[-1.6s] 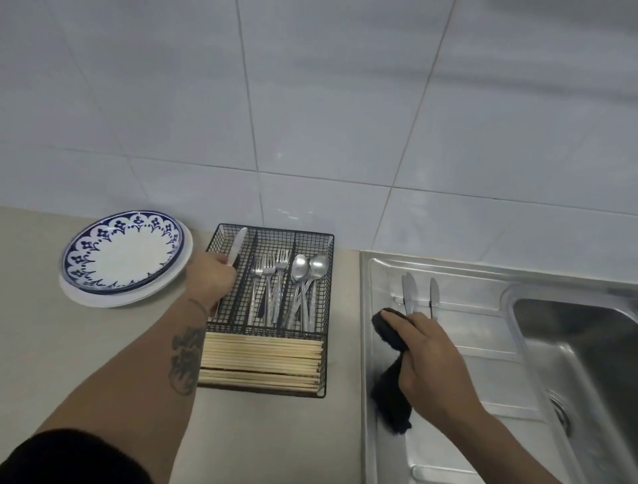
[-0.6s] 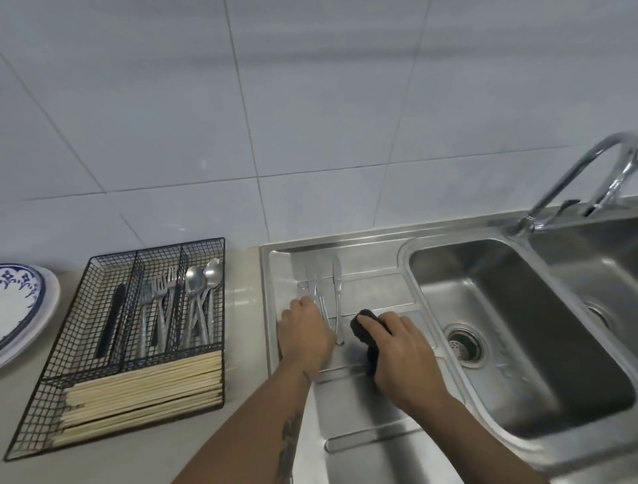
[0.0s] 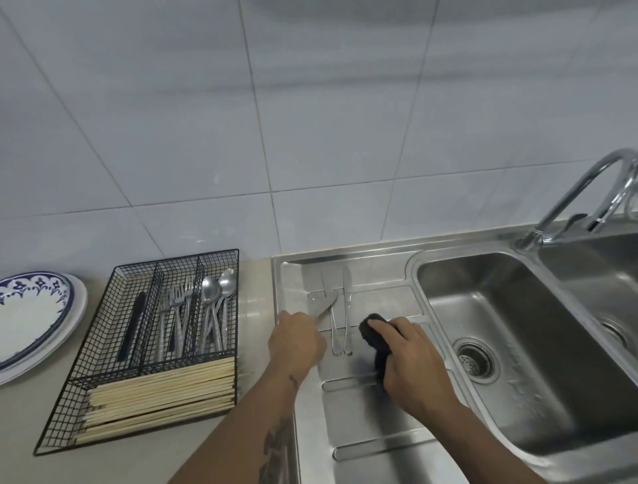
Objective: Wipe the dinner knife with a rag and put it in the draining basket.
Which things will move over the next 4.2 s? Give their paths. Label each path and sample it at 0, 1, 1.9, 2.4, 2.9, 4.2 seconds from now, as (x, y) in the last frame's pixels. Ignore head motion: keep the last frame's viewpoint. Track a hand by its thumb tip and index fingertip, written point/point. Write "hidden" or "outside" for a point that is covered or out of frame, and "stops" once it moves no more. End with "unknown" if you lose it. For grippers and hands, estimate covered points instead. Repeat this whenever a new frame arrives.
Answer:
black rag: (377, 344) (410, 384) (394, 385) (359, 370) (361, 386) (324, 370)
steel dinner knife: (313, 320) (377, 427) outside (312, 403) (289, 397) (268, 403)
left hand: (311, 331)/(304, 323) (344, 360)/(352, 358) (346, 396)/(354, 418) (335, 371)/(334, 361) (318, 348)/(324, 343) (285, 347)/(309, 356)
right hand: (394, 362)/(374, 325) (422, 387)/(395, 340) (416, 392)/(392, 349) (375, 397)/(356, 342) (372, 405)/(358, 346) (357, 410)/(323, 355)

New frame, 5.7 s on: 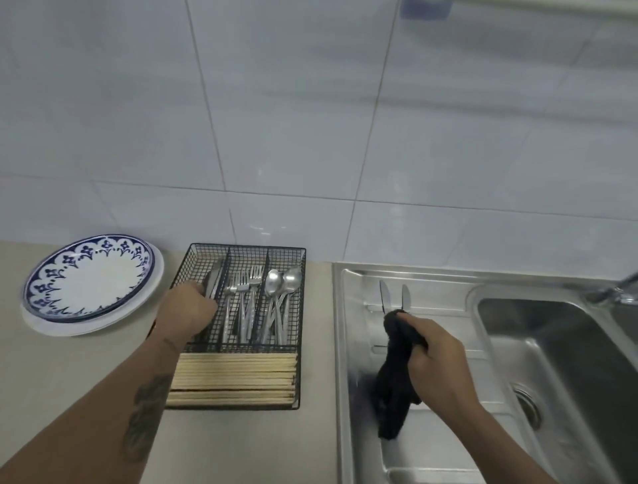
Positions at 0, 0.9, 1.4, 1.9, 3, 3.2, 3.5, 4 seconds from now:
black rag: (397, 374) (448, 401) (450, 403) (439, 367) (506, 471) (487, 428) (524, 407) (481, 415)
steel dinner knife: (387, 308) (391, 330) (380, 328) (424, 375) (467, 425) (459, 434) (411, 401) (407, 388)
left hand: (204, 305)/(208, 297) (397, 355)/(376, 324) (374, 343)/(368, 337) (425, 379)/(405, 393) (474, 435)/(466, 454) (457, 433)/(458, 456) (422, 409)/(417, 431) (422, 397)/(437, 395)
right hand: (425, 350)/(397, 316) (480, 390)/(457, 349) (477, 390)/(454, 350) (456, 426)/(441, 361) (541, 483)/(505, 403) (511, 479)/(489, 407) (556, 473)/(529, 390) (503, 480)/(486, 396)

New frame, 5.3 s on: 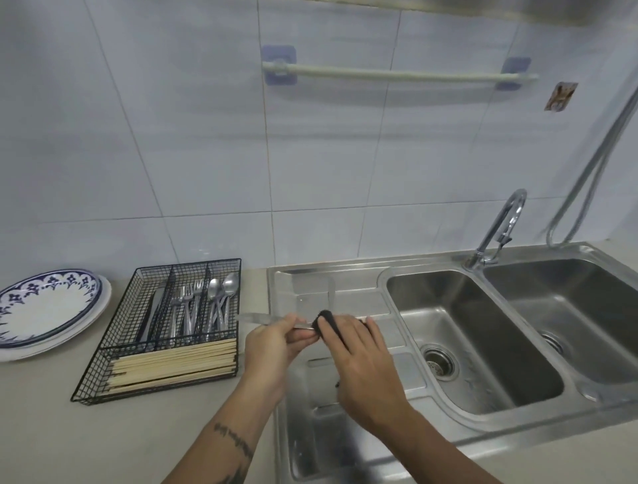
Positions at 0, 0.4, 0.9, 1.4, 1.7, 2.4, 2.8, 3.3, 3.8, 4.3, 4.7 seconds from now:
black rag: (325, 325) (317, 344) (307, 340) (335, 337) (348, 342) (369, 349) (367, 350) (352, 329) (368, 337) (344, 317) (369, 304)
steel dinner knife: (290, 323) (213, 337) (141, 301) (157, 292) hidden hidden hidden hidden hidden hidden hidden
steel dinner knife: (331, 302) (331, 302) (331, 302) (331, 302) (331, 302) (329, 306) (320, 309) (329, 297) (320, 309) (322, 315) (307, 320)
left hand: (293, 317)/(307, 324) (210, 323)/(228, 330) (139, 301)/(141, 306) (164, 303)/(165, 303) (288, 304)/(293, 300) (330, 325)/(322, 310) (314, 318)/(313, 314) (326, 290)/(326, 292) (314, 301)/(319, 307) (319, 311)/(317, 324) (309, 327)/(311, 335)
right hand: (348, 378)/(325, 322) (327, 360)/(313, 310) (327, 340)/(303, 304) (354, 331)/(337, 295) (369, 336)/(353, 303) (388, 341)/(374, 318) (385, 342)/(370, 317) (365, 343)/(349, 293) (381, 339)/(370, 295) (361, 341)/(338, 300) (393, 339)/(372, 293)

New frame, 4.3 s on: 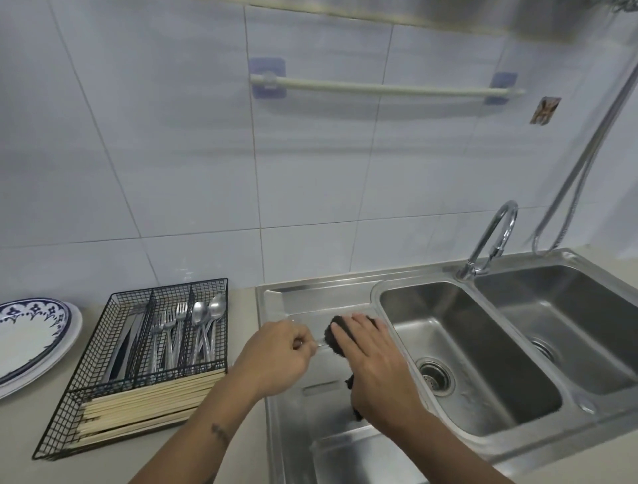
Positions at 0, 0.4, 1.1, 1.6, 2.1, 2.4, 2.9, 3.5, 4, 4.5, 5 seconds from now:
black rag: (342, 344) (367, 327) (344, 340) (344, 329) (314, 336) (343, 353) (301, 357) (276, 357) (287, 359) (308, 372) (357, 400)
steel dinner knife: (319, 344) (302, 349) (292, 332) (304, 326) (291, 325) (272, 326) (165, 370) (129, 324) (120, 329) hidden hidden
left hand: (315, 340)/(314, 355) (304, 355)/(308, 367) (306, 333)/(315, 330) (312, 317)/(318, 326) (296, 319)/(308, 326) (267, 316)/(280, 324) (170, 361)/(191, 354) (121, 328)/(127, 331) (126, 342)/(136, 342) (240, 330)/(248, 330) (347, 353)/(360, 351)
right hand: (361, 369)/(335, 326) (393, 364)/(370, 315) (364, 374)/(342, 328) (359, 351)/(343, 313) (334, 372)/(313, 325) (353, 370)/(343, 326) (311, 369)/(296, 322) (282, 339)/(276, 321) (298, 342)/(283, 318) (325, 366)/(312, 315) (382, 392)/(377, 388)

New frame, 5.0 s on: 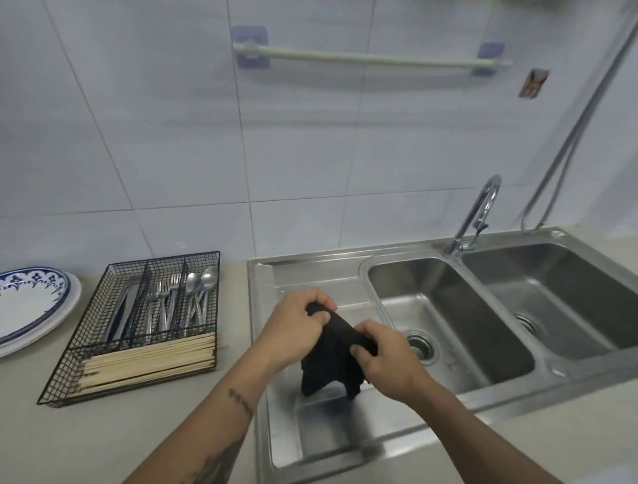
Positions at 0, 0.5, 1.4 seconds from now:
black rag: (332, 354) (372, 346) (378, 410)
left hand: (324, 313)/(335, 310) (337, 316)/(353, 306) (355, 380)/(348, 374)
right hand: (356, 348)/(351, 345) (394, 336)/(394, 326) (397, 384)/(383, 368)

